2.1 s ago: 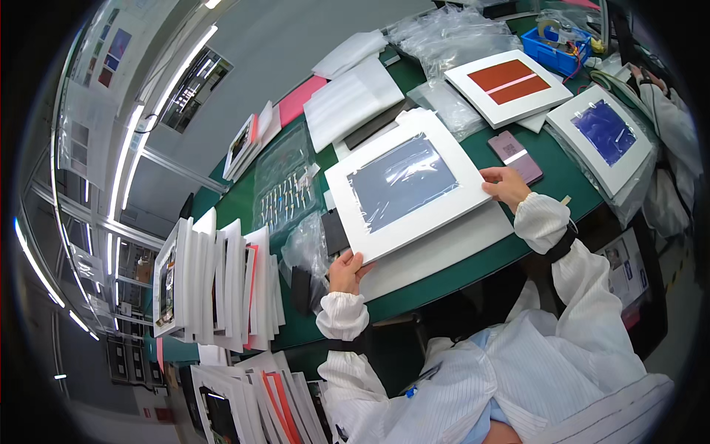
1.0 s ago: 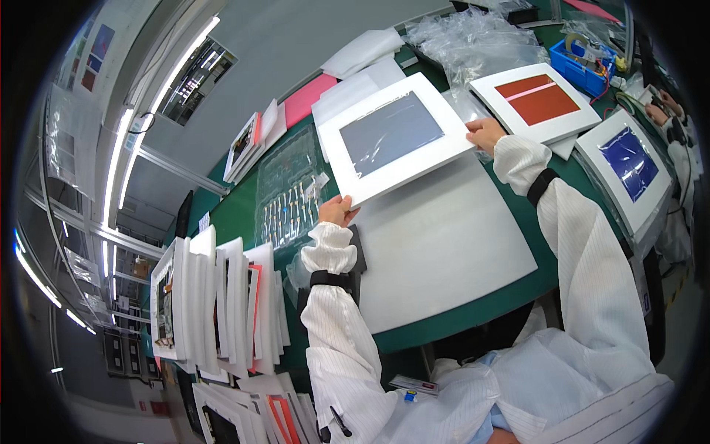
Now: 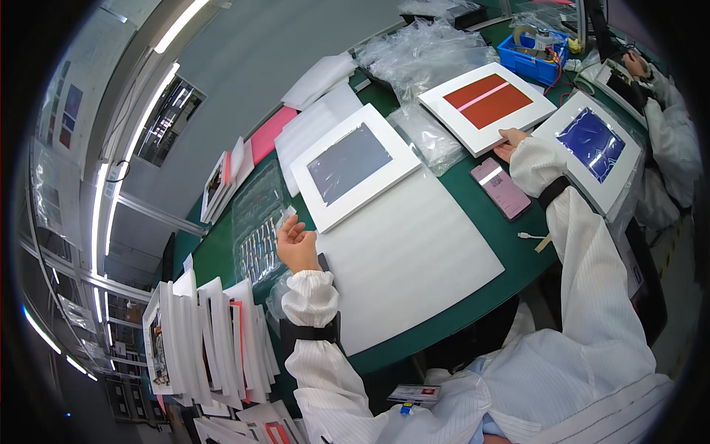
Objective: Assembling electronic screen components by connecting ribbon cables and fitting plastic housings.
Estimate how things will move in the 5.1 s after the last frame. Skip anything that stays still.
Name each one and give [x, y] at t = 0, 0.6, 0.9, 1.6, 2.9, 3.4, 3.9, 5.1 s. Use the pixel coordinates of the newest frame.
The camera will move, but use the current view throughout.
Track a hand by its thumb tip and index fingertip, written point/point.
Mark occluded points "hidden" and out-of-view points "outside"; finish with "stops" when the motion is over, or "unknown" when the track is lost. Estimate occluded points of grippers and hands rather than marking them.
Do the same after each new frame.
white-framed display with red screen and black back: [488, 101] [490, 85] [488, 63] [386, 227] [409, 270] stops
clear protective film: [349, 163] [349, 163] [349, 163] [349, 163] [346, 166] [302, 154] [252, 261] hidden
flat black battery pack: hidden hidden hidden [377, 223] [402, 272] stops
left hand: [310, 232]/[295, 217] [315, 280]/[300, 265] [337, 282]/[322, 266] [282, 293]/[310, 248] [376, 322]/[366, 303] [381, 321]/[370, 300] [380, 318]/[371, 298] [371, 319]/[361, 301]
right hand: [501, 127]/[500, 132] [505, 98]/[508, 99] [524, 87]/[525, 85] [476, 217]/[455, 217] [388, 141]/[395, 139] [295, 116]/[299, 120] [273, 253]/[268, 250] [476, 129]/[476, 127]

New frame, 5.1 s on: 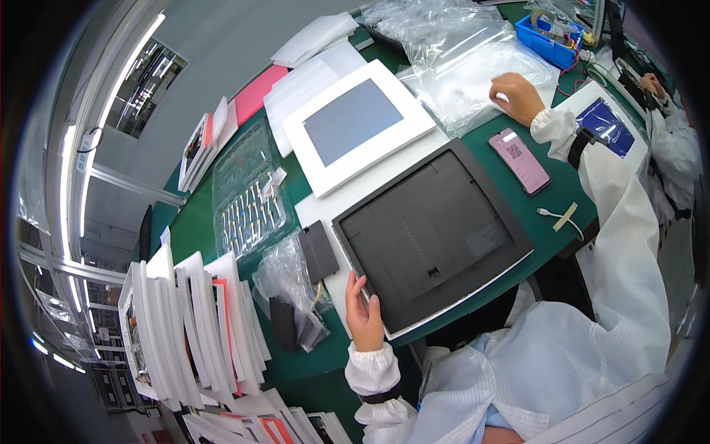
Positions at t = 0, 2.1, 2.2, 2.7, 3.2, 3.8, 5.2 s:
white-framed display with red screen and black back: [428, 235] [428, 235] [428, 235] [423, 234] [418, 239] [418, 234] [443, 248]
flat black battery pack: [419, 244] [419, 244] [419, 244] [418, 240] [410, 244] [409, 235] [463, 230]
left hand: [376, 297]/[363, 276] [447, 301]/[434, 288] [447, 301]/[433, 288] [375, 283]/[358, 279] [366, 286]/[349, 277] [359, 278]/[345, 267] [463, 316]/[472, 303]
right hand: [496, 98]/[495, 95] [447, 261]/[447, 257] [445, 260]/[445, 255] [483, 192]/[494, 182] [482, 199]/[496, 192] [479, 194]/[490, 185] [413, 174]/[398, 177]

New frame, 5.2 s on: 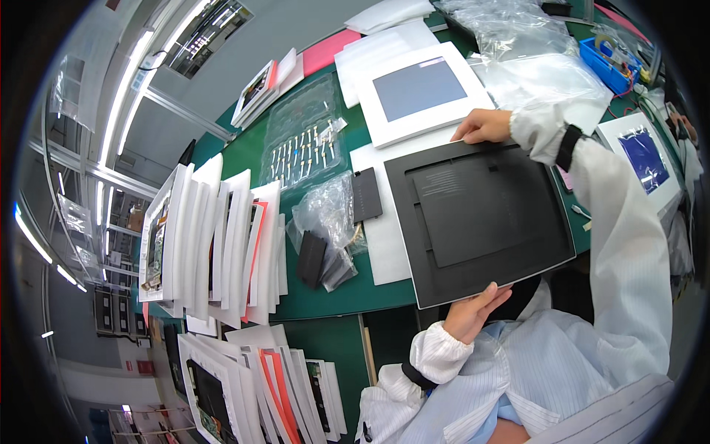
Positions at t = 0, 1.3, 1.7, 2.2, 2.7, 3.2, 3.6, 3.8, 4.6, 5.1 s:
flat black battery pack: [503, 205] [482, 201] [484, 197] [487, 201] [487, 195] [551, 168] [541, 173] [545, 166] [599, 175] [599, 175]
left hand: [489, 284]/[499, 275] [452, 163]/[454, 157] [454, 167]/[456, 159] [450, 165]/[453, 156] [449, 164]/[441, 147] [554, 215]/[528, 134] [549, 182]/[551, 170] [545, 179]/[545, 171] [598, 194]/[588, 169] [369, 199]/[336, 187]
right hand: [468, 145]/[453, 145] [480, 171]/[467, 161] [480, 169]/[470, 165] [479, 175]/[478, 169] [484, 159]/[483, 154] [564, 141]/[560, 141] [570, 214]/[576, 209] [572, 211]/[576, 211] stops

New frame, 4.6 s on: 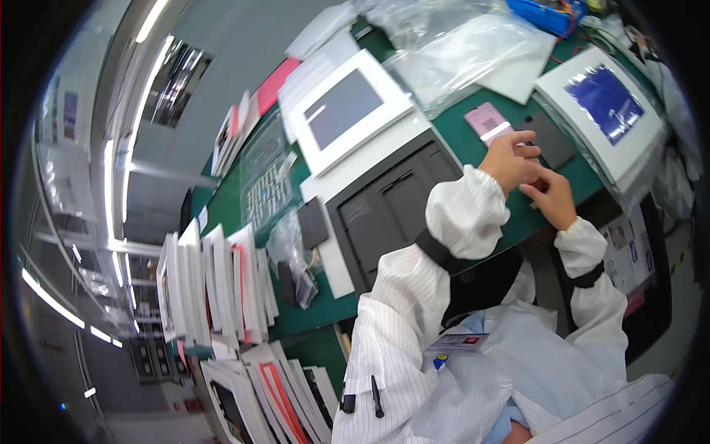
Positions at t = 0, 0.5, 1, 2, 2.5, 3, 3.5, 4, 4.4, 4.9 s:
flat black battery pack: [313, 222] [311, 215] [429, 156] [481, 162] [481, 165] stops
left hand: [535, 166]/[523, 138] [325, 224]/[296, 220] [417, 162]/[422, 151] [485, 171]/[468, 153] [485, 174]/[466, 158] [486, 173]/[468, 158] [490, 174]/[472, 161] stops

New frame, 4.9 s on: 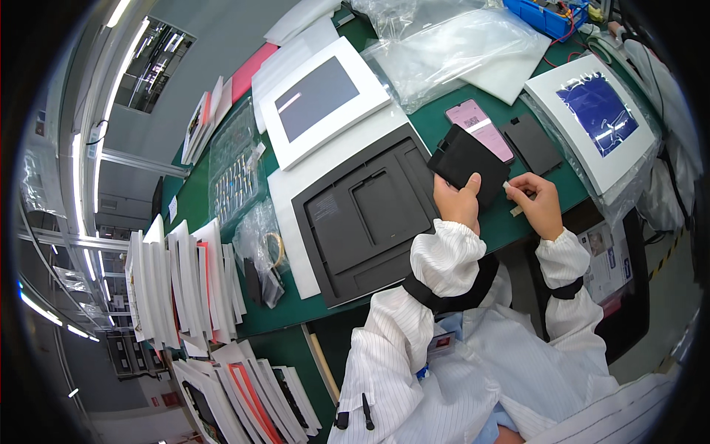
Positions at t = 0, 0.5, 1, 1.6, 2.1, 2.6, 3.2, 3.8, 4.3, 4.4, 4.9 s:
flat black battery pack: [469, 165] [470, 164] [467, 165] [468, 164] [466, 166] [444, 154] [357, 204] [352, 208] [381, 197] [387, 193] [391, 196]
left hand: [475, 175]/[455, 160] [476, 173]/[456, 160] [476, 176]/[455, 158] [475, 176]/[454, 158] [473, 176]/[454, 160] [444, 159]/[419, 145] [361, 219]/[345, 204] [343, 244]/[342, 226] [303, 299]/[280, 280] [302, 304]/[276, 277] [249, 322]/[247, 281]
right hand: [509, 189]/[510, 188] [510, 189]/[510, 188] [508, 190]/[509, 188] [507, 189]/[509, 188] [508, 190]/[509, 187] [509, 190]/[510, 188] [448, 212]/[445, 165] [372, 193]/[369, 185] [374, 174]/[362, 161] [380, 174]/[366, 164] [388, 183]/[366, 171]

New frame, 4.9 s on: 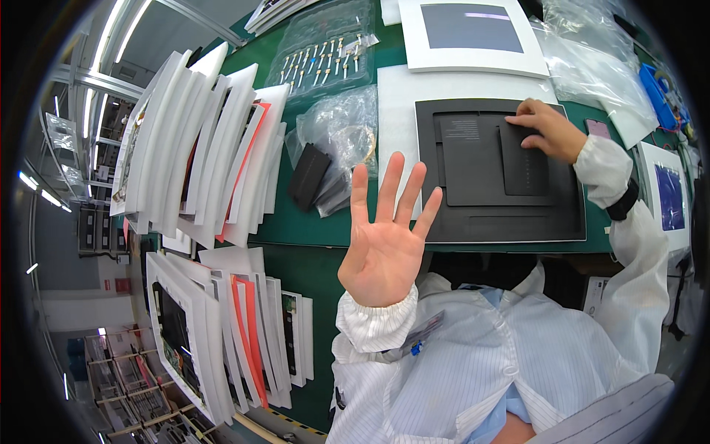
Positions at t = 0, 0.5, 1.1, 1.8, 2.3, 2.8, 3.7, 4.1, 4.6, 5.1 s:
left hand: [359, 227]/[363, 166] [388, 309]/[356, 177] [345, 223]/[380, 157] [350, 210]/[387, 163] [405, 363]/[318, 247] [380, 345]/[318, 225] [406, 354]/[326, 232] [365, 317]/[325, 197] [389, 354]/[332, 221] [395, 357]/[337, 222]
right hand: [527, 144]/[510, 121] [475, 244]/[458, 223] [483, 241]/[465, 225] [483, 234]/[470, 227] [487, 239]/[467, 226] [486, 239]/[465, 226] [487, 246]/[471, 230] [491, 255]/[483, 239] [490, 269]/[496, 250] [493, 264]/[499, 247]

